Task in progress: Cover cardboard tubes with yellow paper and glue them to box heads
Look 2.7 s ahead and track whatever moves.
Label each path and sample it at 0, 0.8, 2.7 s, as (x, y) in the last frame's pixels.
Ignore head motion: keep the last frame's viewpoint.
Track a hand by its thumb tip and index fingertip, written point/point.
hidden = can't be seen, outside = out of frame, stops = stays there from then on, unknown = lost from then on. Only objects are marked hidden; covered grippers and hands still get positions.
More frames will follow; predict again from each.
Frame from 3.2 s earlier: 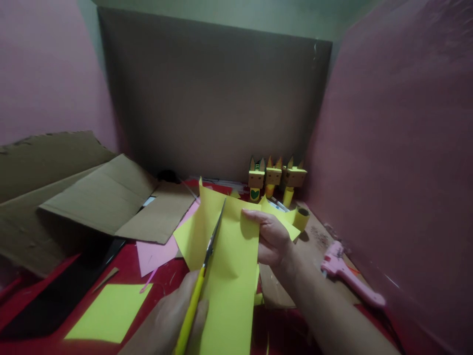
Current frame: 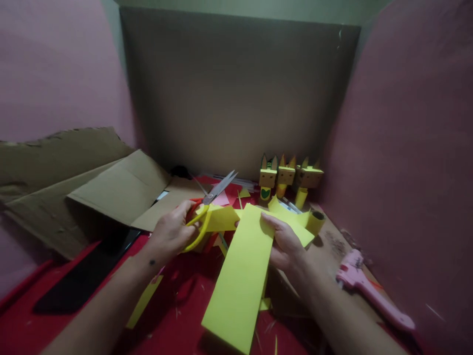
scissors with yellow and red handles: (206, 202) (193, 178) hidden
large yellow paper sheet: (218, 218) (189, 188) (184, 210)
wide yellow paper strip: (242, 276) (252, 276) (249, 241)
left hand: (197, 218)/(199, 207) (186, 189)/(180, 176) unknown
right hand: (259, 214)/(245, 212) (260, 217)/(249, 213) (277, 206)/(272, 205)

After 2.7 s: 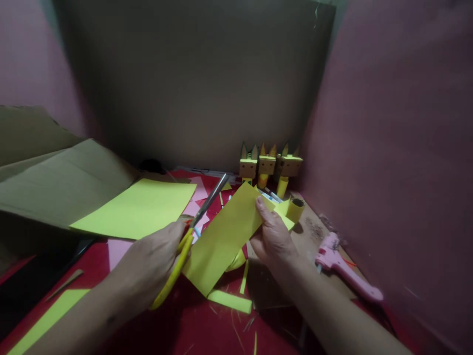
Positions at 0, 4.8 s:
wide yellow paper strip: (225, 237) (214, 263)
right hand: (255, 196)/(250, 196) (251, 206)/(239, 202)

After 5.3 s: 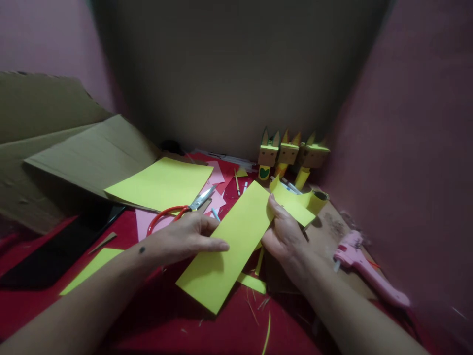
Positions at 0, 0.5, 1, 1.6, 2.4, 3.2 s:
wide yellow paper strip: (228, 247) (236, 222) (221, 181) (210, 183) (214, 203) (216, 199)
bare brown cardboard tube: hidden hidden (257, 195) (253, 194) (234, 189) (236, 200)
left hand: (230, 242)/(225, 245) (215, 207)/(215, 209) (214, 215)/(215, 198) (209, 214)/(211, 197) (210, 219)/(217, 196) (216, 212)/(219, 199)
right hand: (266, 194)/(259, 190) (243, 212)/(239, 210) (260, 200)/(256, 203) (253, 202)/(254, 195) (244, 217)/(233, 208) (251, 209)/(251, 194)

